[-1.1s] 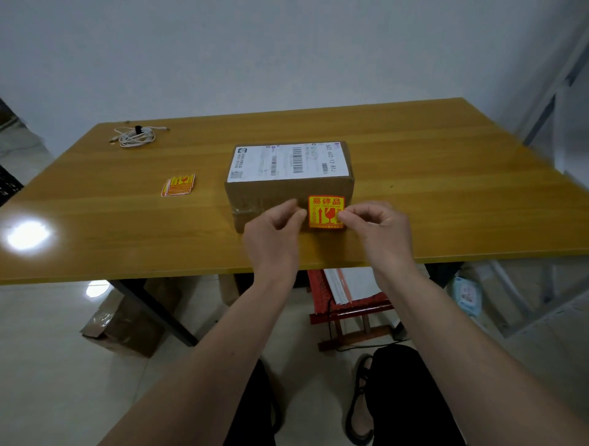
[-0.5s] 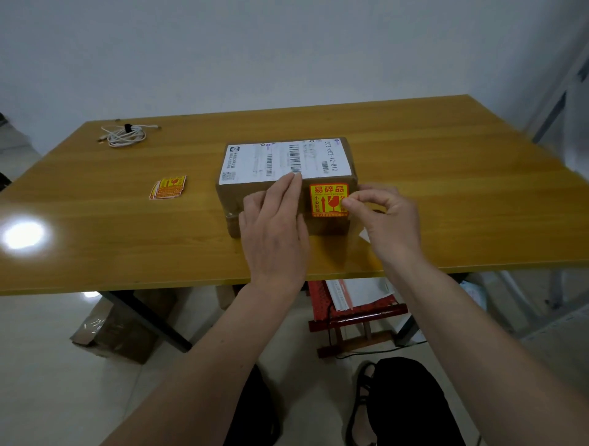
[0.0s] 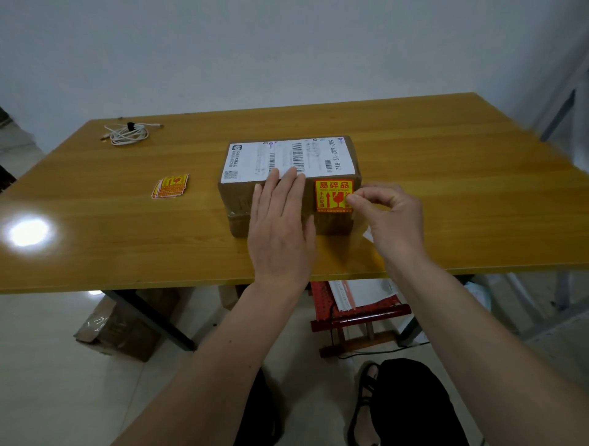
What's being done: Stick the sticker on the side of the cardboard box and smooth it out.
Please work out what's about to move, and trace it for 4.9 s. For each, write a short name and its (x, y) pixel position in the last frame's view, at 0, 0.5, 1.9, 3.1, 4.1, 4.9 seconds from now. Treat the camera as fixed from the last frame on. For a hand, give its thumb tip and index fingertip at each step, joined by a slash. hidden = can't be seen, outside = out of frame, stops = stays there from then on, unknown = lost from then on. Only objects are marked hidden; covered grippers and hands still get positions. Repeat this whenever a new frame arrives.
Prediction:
left hand: (308, 215)/(294, 173) (309, 219)/(296, 173) (297, 221)/(313, 189) (293, 223)/(312, 190) (321, 207)/(301, 166) (316, 201)/(300, 165)
right hand: (347, 195)/(351, 194) (347, 193)/(351, 193) (344, 191)/(350, 192) (325, 187)/(343, 157) (335, 203)/(340, 156) (349, 196)/(335, 156)

